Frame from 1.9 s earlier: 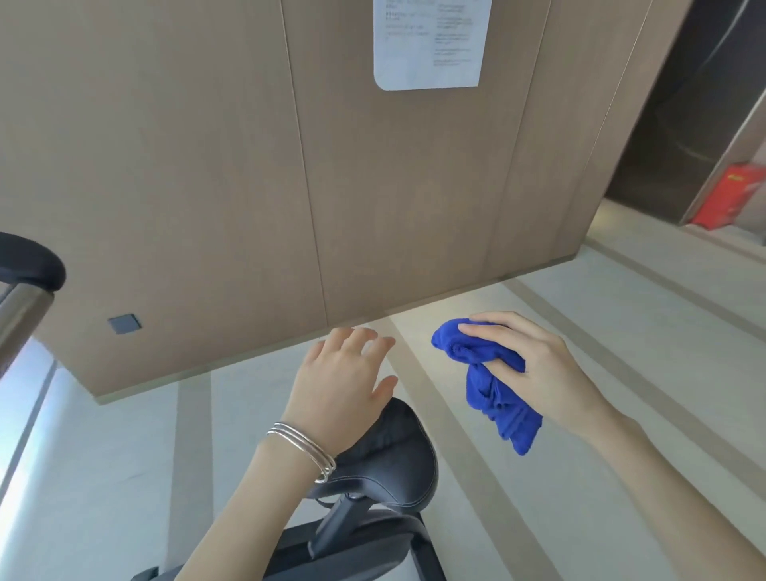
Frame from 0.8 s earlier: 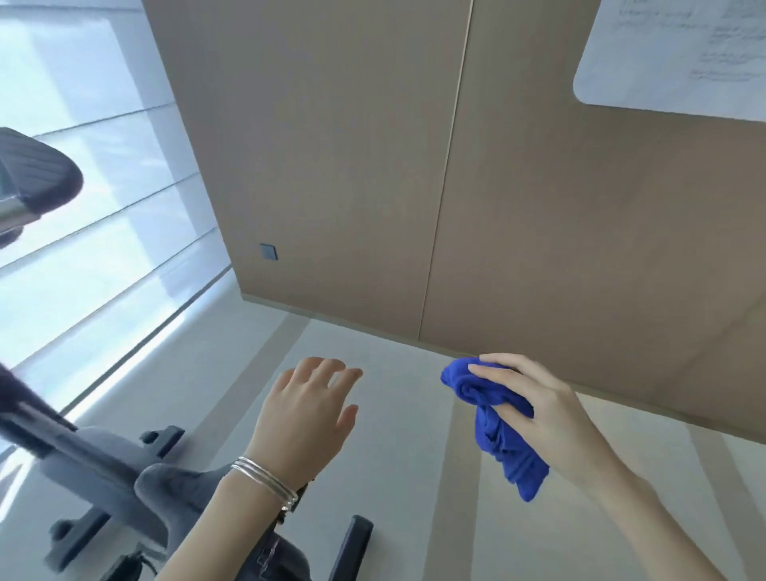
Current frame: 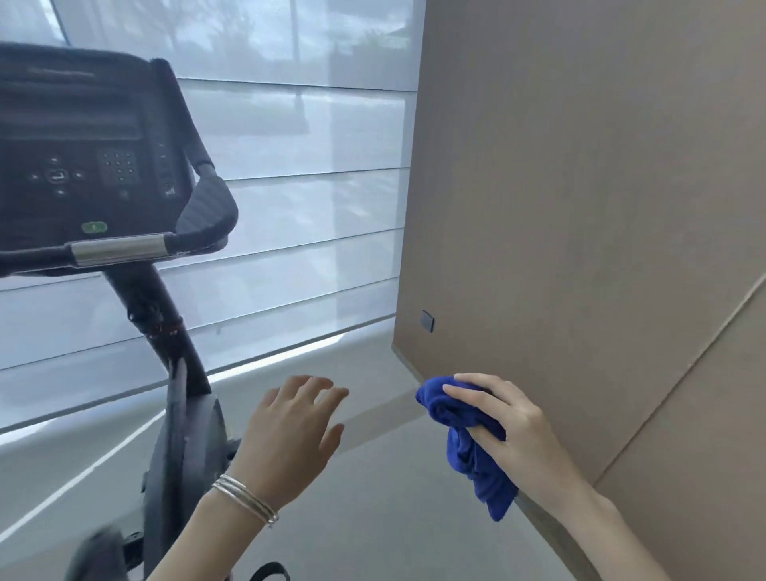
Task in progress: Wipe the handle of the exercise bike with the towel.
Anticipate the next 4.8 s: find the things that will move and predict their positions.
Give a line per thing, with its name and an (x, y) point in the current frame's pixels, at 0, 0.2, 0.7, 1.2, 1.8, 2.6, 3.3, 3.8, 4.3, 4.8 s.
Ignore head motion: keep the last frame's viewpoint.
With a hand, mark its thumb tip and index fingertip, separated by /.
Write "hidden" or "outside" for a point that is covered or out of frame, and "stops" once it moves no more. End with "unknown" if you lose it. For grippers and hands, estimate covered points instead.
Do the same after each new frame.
blue towel: (472, 440) (491, 388) (381, 330) (248, 250) (186, 230) (172, 251) (156, 241) (165, 247) (149, 250) (133, 249)
left hand: (348, 419)/(351, 383) (378, 391)/(373, 358) (298, 369)/(283, 340) (183, 320)/(171, 299) (79, 270)/(53, 239) (39, 284)/(23, 255) (52, 284)/(27, 247) (59, 284)/(29, 244) (55, 284)/(27, 244) (65, 283)/(27, 247)
right hand: (474, 425)/(444, 394) (489, 379)/(465, 354) (379, 323)/(359, 304) (249, 249)/(226, 232) (165, 260)/(159, 254) (177, 265)/(143, 260) (139, 232)/(117, 235) (159, 254)/(150, 263) (138, 262)/(119, 262) (96, 242)/(78, 237)

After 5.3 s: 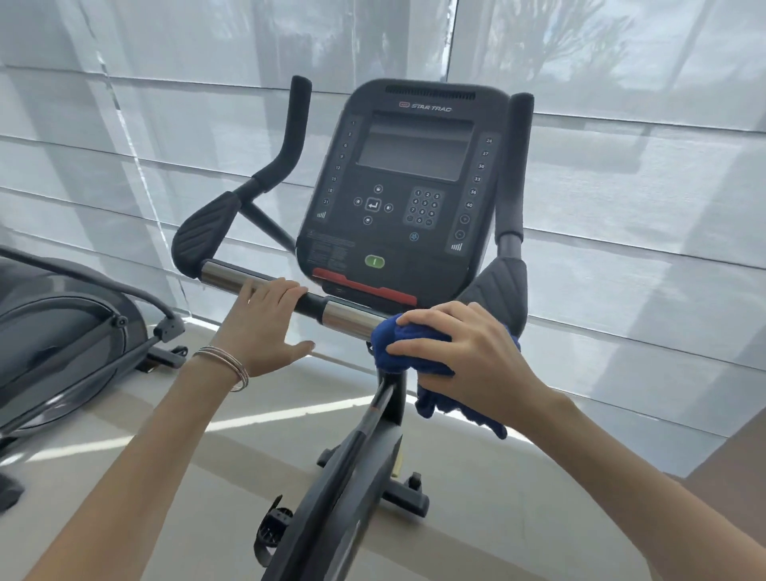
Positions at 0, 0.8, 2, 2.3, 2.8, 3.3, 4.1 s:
blue towel: (433, 365) (508, 299) (414, 300) (399, 297) (416, 304) (432, 290) (386, 403)
left hand: (313, 341)/(304, 287) (414, 342)/(370, 282) (297, 327)/(309, 288) (295, 331)/(308, 297) (294, 334)/(303, 295) (294, 345)/(297, 288) outside/(192, 555)
right hand: (421, 355)/(401, 349) (488, 293)/(468, 289) (410, 308)/(399, 316) (392, 304)/(377, 305) (401, 315)/(383, 317) (419, 306)/(407, 307) (390, 410)/(378, 441)

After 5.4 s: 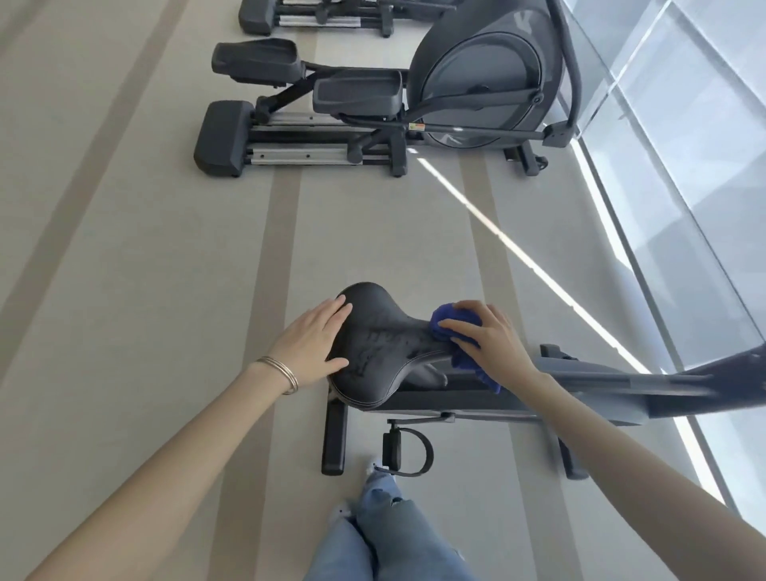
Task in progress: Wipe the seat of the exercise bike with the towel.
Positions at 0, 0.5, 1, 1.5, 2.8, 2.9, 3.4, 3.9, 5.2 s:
blue towel: (462, 340) (445, 318) (444, 319) (442, 338) (448, 345) (430, 364) (459, 366) (432, 347) (374, 371)
left hand: (349, 354)/(349, 297) (365, 293)/(375, 274) (366, 295)/(380, 279) (367, 298)/(382, 282) (366, 299)/(383, 286) (366, 299)/(383, 284) (365, 297)/(383, 284) (366, 300)/(383, 286) (376, 302)/(394, 298)
right hand: (457, 338)/(446, 328) (420, 317)/(407, 309) (425, 323)/(407, 311) (423, 316)/(412, 303) (426, 359)/(430, 329) (403, 393)/(408, 357) (474, 352)/(472, 333) (405, 357)/(420, 330) (357, 364)/(358, 340)

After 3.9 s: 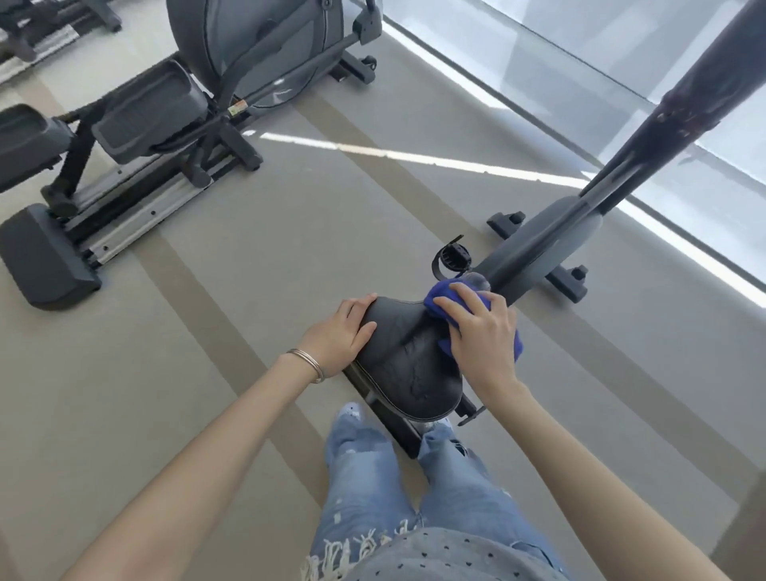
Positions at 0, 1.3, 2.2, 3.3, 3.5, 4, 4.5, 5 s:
blue towel: (467, 315) (444, 380) (437, 391) (410, 324) (405, 316) (418, 379) (410, 395) (458, 308)
left hand: (372, 320)/(373, 293) (382, 314)/(389, 295) (362, 340)/(382, 290) (353, 346)/(361, 294) (352, 345)/(354, 309) (351, 345)/(361, 293) (357, 351)/(359, 290) (357, 349)/(351, 292)
right hand: (451, 342)/(444, 308) (420, 385)/(403, 364) (445, 392)/(430, 373) (389, 336)/(374, 317) (362, 314)/(360, 296) (411, 386)/(392, 368) (393, 401)/(370, 387) (433, 303)/(430, 279)

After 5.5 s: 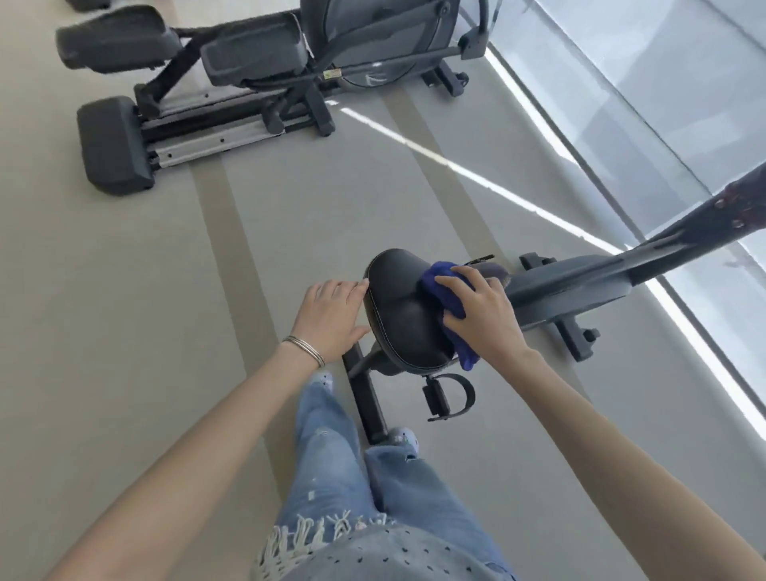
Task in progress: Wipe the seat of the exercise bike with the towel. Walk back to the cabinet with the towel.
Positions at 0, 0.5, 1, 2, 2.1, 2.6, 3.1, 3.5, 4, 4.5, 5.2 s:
blue towel: (452, 309) (376, 358) (143, 453) outside outside outside outside outside outside outside outside
left hand: (368, 323)/(361, 277) (294, 392)/(270, 349) (69, 513)/(27, 480) outside outside outside outside outside outside outside outside
right hand: (447, 312)/(442, 279) (356, 356)/(337, 328) (126, 457)/(88, 444) outside outside outside outside outside outside outside outside

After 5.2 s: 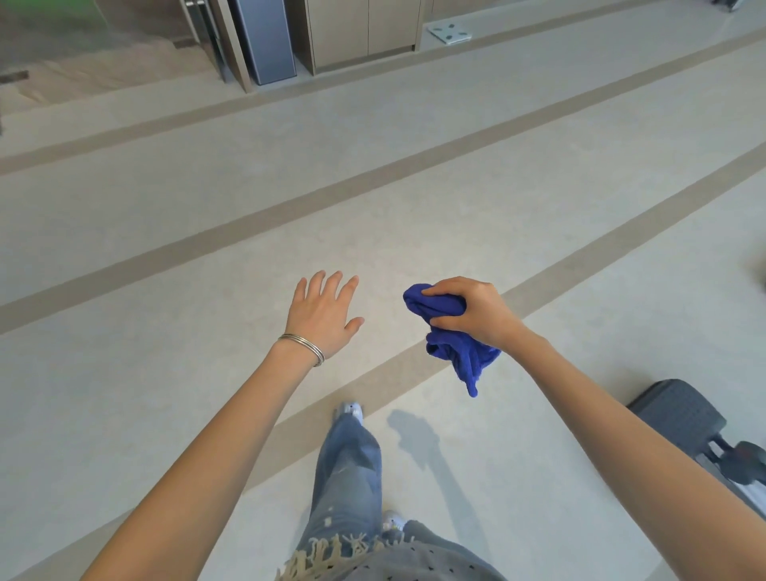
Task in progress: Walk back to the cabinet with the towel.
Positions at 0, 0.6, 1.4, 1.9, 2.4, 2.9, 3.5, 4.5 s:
blue towel: (452, 334) (401, 196) (426, 88) (424, 59) (389, 13) (375, 3) outside outside
left hand: (361, 312)/(352, 271) (333, 189)/(329, 156) (375, 87)/(369, 64) (378, 67)/(373, 47) (350, 12)/outside (337, 6)/outside outside outside
right hand: (434, 322)/(423, 299) (387, 186)/(380, 167) (415, 82)/(408, 69) (413, 55)/(407, 43) (381, 8)/outside outside outside outside

